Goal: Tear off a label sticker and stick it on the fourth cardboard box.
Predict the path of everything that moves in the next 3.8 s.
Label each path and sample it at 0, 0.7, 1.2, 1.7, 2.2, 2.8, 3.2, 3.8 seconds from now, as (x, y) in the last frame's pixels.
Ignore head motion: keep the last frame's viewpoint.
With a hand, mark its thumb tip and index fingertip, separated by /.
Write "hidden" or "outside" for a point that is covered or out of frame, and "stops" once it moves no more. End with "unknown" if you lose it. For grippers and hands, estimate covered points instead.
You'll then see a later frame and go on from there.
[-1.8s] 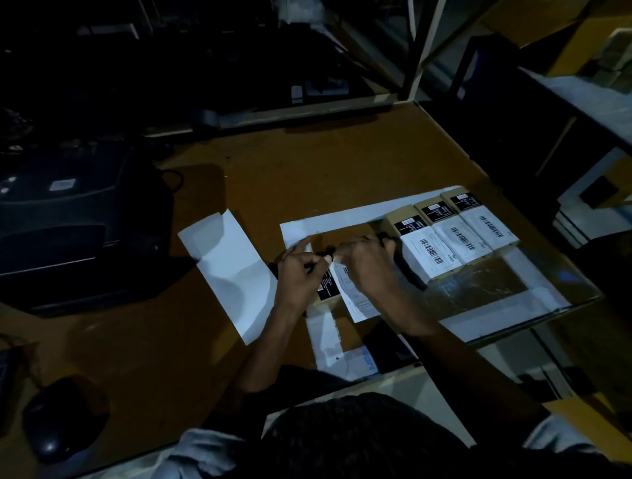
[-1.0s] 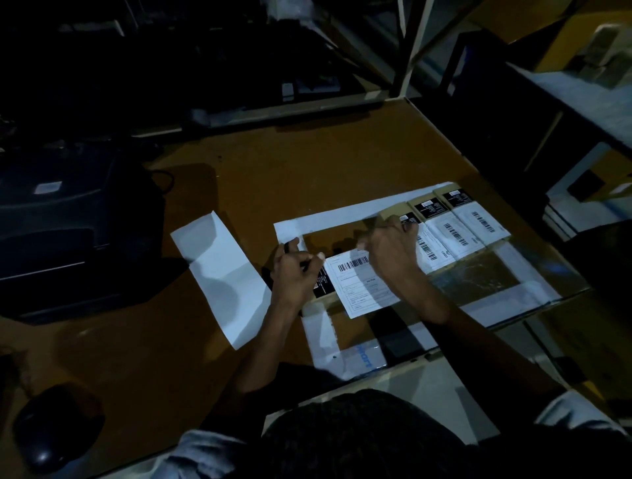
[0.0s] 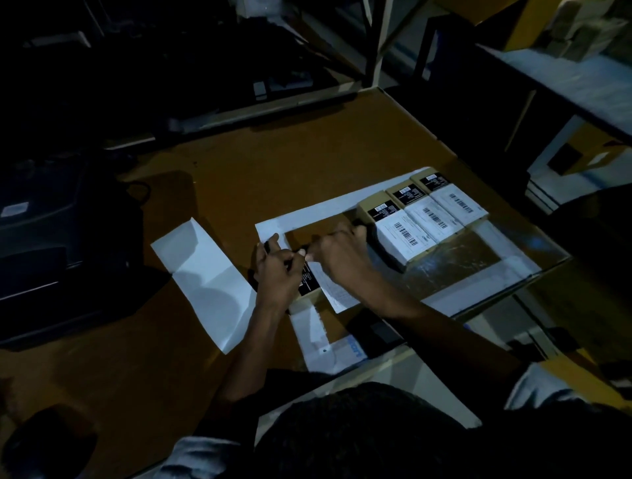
small cardboard box with black print: (312, 277) (328, 271) (323, 280) (314, 276) (311, 253) stops
white barcode label sticker: (338, 286) (346, 277) (341, 280) (331, 271) (320, 226) (320, 219) (320, 220) (320, 226)
left hand: (300, 250)/(306, 267) (304, 255)/(294, 250) (308, 303)/(302, 262) (287, 285)/(290, 263) (284, 242)/(281, 233) (320, 260)/(300, 187) (310, 261)/(314, 227) (309, 259)/(316, 232)
right hand: (313, 253)/(310, 257) (378, 259)/(371, 251) (369, 286)/(368, 271) (360, 278)/(358, 269) (347, 237)/(350, 237) (337, 251)/(348, 212) (340, 260)/(332, 226) (336, 261)/(328, 226)

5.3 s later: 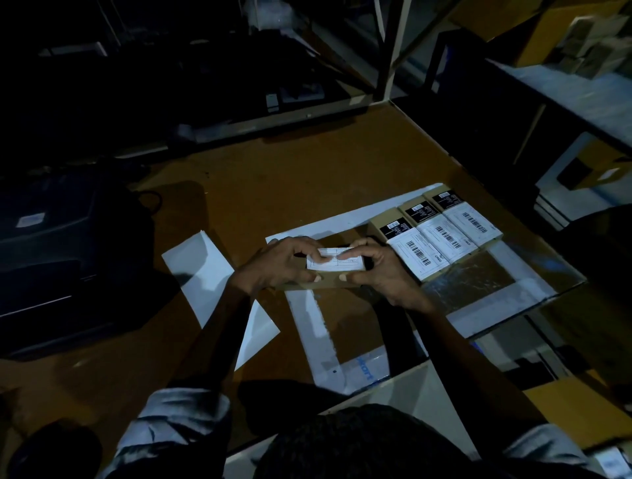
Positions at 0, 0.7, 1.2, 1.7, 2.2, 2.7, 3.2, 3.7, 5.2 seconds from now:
small cardboard box with black print: (326, 272) (324, 268) (316, 260) (319, 259) (322, 261) (323, 259) (321, 261) (349, 281) (381, 264)
white barcode label sticker: (335, 260) (332, 257) (328, 254) (328, 252) (330, 253) (330, 253) (328, 254) (358, 284) (388, 271)
left hand: (322, 277)/(325, 263) (313, 285)/(306, 259) (304, 279)/(293, 234) (311, 280)/(293, 238) (319, 280)/(294, 240) (320, 280)/(295, 243) (321, 280)/(302, 257) (329, 287)/(332, 256) (368, 293)/(374, 276)
right hand: (341, 280)/(340, 256) (342, 278)/(358, 266) (297, 276)/(308, 244) (317, 259)/(329, 234) (338, 261)/(349, 235) (339, 274)/(349, 242) (315, 287)/(318, 252) (365, 289)/(375, 253) (390, 281)/(392, 275)

